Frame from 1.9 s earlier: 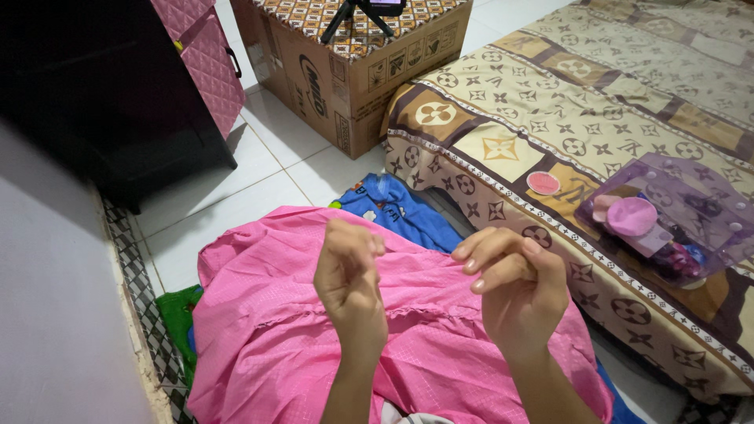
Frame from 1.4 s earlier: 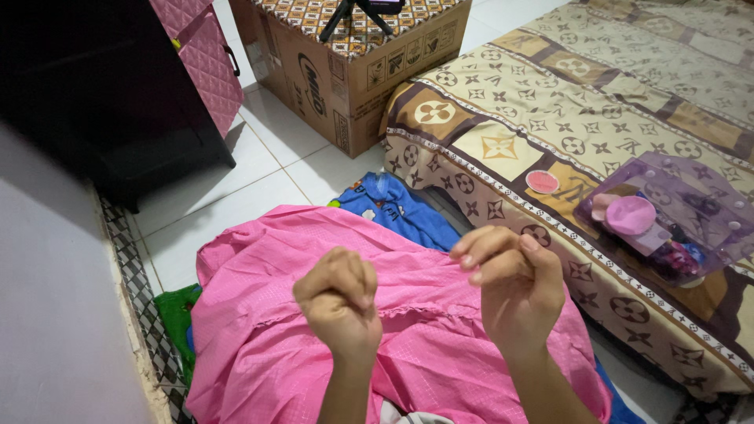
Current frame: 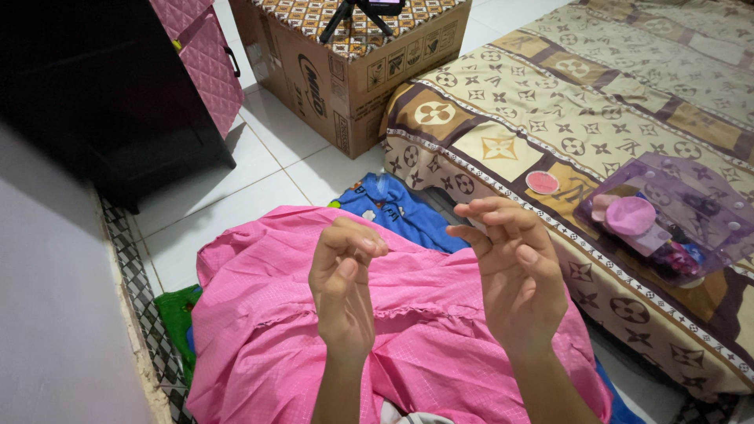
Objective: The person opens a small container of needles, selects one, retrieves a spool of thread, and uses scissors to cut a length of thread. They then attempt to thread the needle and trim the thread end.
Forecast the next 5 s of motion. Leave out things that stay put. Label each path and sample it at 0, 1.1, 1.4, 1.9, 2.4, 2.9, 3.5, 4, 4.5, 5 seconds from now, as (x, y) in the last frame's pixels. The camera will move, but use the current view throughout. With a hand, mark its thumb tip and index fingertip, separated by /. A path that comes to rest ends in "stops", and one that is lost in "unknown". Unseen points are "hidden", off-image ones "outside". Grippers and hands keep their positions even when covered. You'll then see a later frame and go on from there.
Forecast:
round red needle case: (542, 183) (542, 183) (542, 183) (605, 108) (536, 149) (242, 316) (217, 352) (225, 364) (225, 365) (246, 359)
left hand: (350, 265)/(367, 252) (465, 206)/(452, 211) (517, 193)/(518, 188) (548, 178)/(533, 165) (469, 211)/(473, 215) (312, 269)/(343, 253) (260, 301)/(286, 279) (284, 292)/(309, 285) (276, 294)/(316, 273) (248, 365)/(301, 270)

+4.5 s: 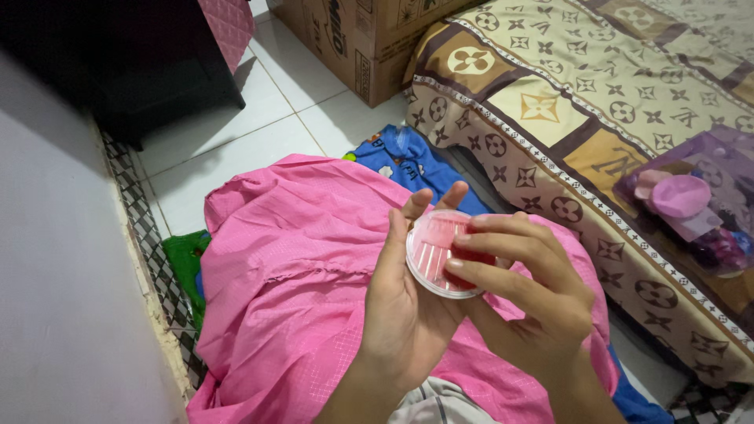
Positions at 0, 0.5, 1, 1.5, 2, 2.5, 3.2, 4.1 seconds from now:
round red needle case: (451, 253) (463, 249) (456, 234) (446, 249) (454, 257) (457, 260) (465, 280) (474, 289)
left hand: (384, 214)/(429, 196) (393, 273)/(421, 190) (421, 251)/(428, 185) (402, 282)/(408, 188) (409, 296)/(413, 197) (415, 306)/(419, 204) (423, 335)/(422, 220) (426, 344)/(431, 225)
right hand: (447, 288)/(454, 261) (461, 270)/(476, 257) (458, 261)/(472, 242) (455, 326)/(558, 196) (450, 315)/(568, 200) (457, 319)/(565, 208) (464, 343)/(575, 231) (472, 346)/(589, 236)

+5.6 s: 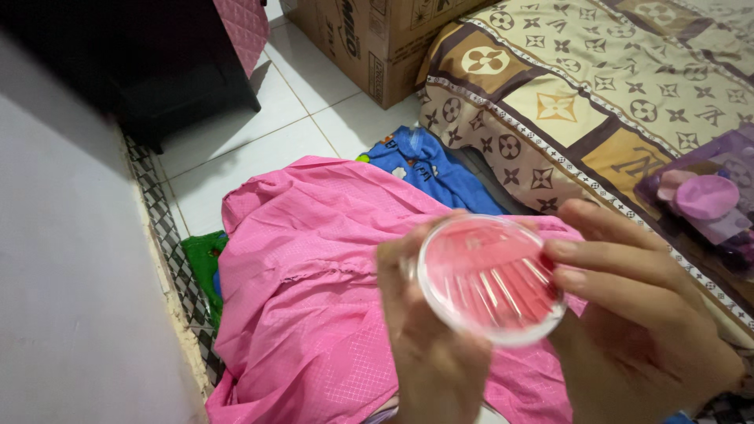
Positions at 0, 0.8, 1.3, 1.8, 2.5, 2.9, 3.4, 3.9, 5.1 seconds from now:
round red needle case: (492, 279) (484, 291) (495, 262) (499, 263) (493, 260) (501, 259) (501, 256) (502, 256) (512, 292)
left hand: (419, 289)/(430, 239) (492, 373)/(424, 256) (468, 296)/(436, 233) (515, 325)/(438, 230) (463, 275)/(482, 222) (460, 271)/(487, 224) (479, 280)/(476, 221) (481, 277)/(482, 230) (516, 366)/(485, 225)
right hand: (516, 286)/(567, 265) (516, 283)/(553, 265) (518, 267)/(554, 255) (524, 266)/(557, 253) (527, 279)/(588, 247) (530, 279)/(597, 246) (530, 277)/(598, 247) (528, 291)/(593, 254) (539, 320)/(587, 306)

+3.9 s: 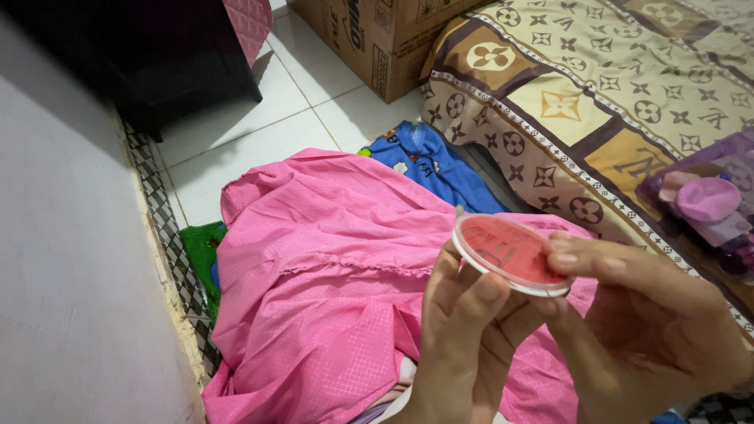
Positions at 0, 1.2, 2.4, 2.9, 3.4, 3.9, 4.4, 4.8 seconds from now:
round red needle case: (512, 254) (522, 291) (521, 300) (501, 319) (491, 315) (468, 294) (464, 290) (472, 303)
left hand: (491, 275)/(490, 228) (526, 367)/(494, 223) (530, 389)/(481, 236) (485, 401)/(458, 270) (474, 381)/(454, 270) (427, 343)/(428, 249) (424, 337)/(427, 247) (430, 358)/(421, 252)
right hand: (538, 290)/(608, 254) (549, 321)/(599, 307) (540, 327)/(588, 317) (539, 329)/(561, 319) (539, 314)/(570, 303) (558, 324)/(569, 315) (543, 336)/(559, 340) (539, 333)/(558, 336)

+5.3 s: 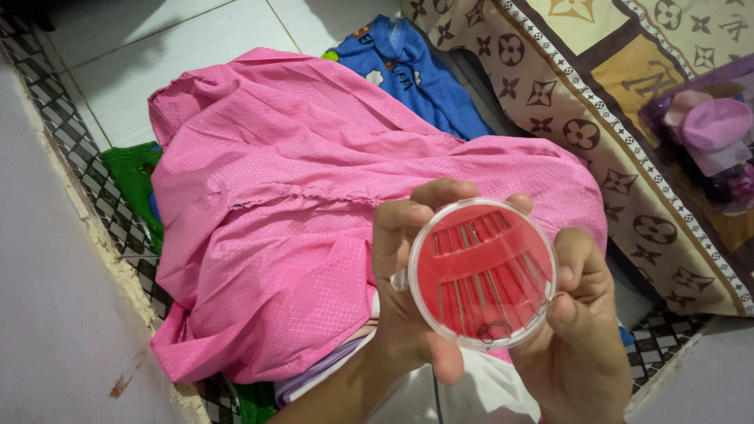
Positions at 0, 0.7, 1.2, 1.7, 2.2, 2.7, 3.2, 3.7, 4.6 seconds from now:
round red needle case: (482, 273) (485, 279) (469, 271) (471, 275) (467, 266) (459, 258) (461, 260) stops
left hand: (440, 383)/(428, 206) (445, 390)/(437, 203) (426, 370)/(423, 197) (448, 392)/(433, 234) (444, 373)/(433, 197) (434, 360)/(421, 190) (439, 364)/(429, 198) (443, 364)/(424, 192) (471, 372)/(428, 237)
right hand: (562, 297)/(566, 291) (569, 297)/(568, 292) (576, 300)/(551, 288) (546, 299)/(541, 282) (544, 284)/(535, 286) (557, 303)/(544, 261) (529, 283)/(544, 258) (535, 294)/(547, 256) (533, 266)/(578, 269)

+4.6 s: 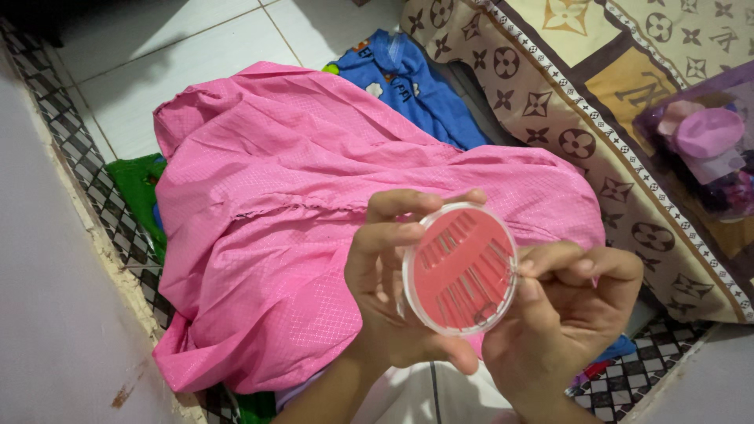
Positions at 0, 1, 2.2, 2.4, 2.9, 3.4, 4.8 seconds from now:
round red needle case: (459, 269) hidden (395, 249) (379, 251) (446, 288) (501, 308) (592, 171)
silver sewing needle: hidden (473, 262) (482, 235) (490, 233) (567, 234) (563, 269) (673, 138)
left hand: (465, 380)/(421, 246) (438, 375)/(374, 242) (412, 303)/(374, 219) (403, 301)/(372, 215) (406, 311)/(415, 204) (425, 293)/(446, 210) (497, 174)/(493, 173)
right hand: (526, 274)/(571, 277) (498, 281)/(490, 270) (507, 241)/(501, 254) (517, 242)/(511, 256) (609, 247)/(586, 246) (589, 295)/(606, 273) (719, 134)/(701, 132)

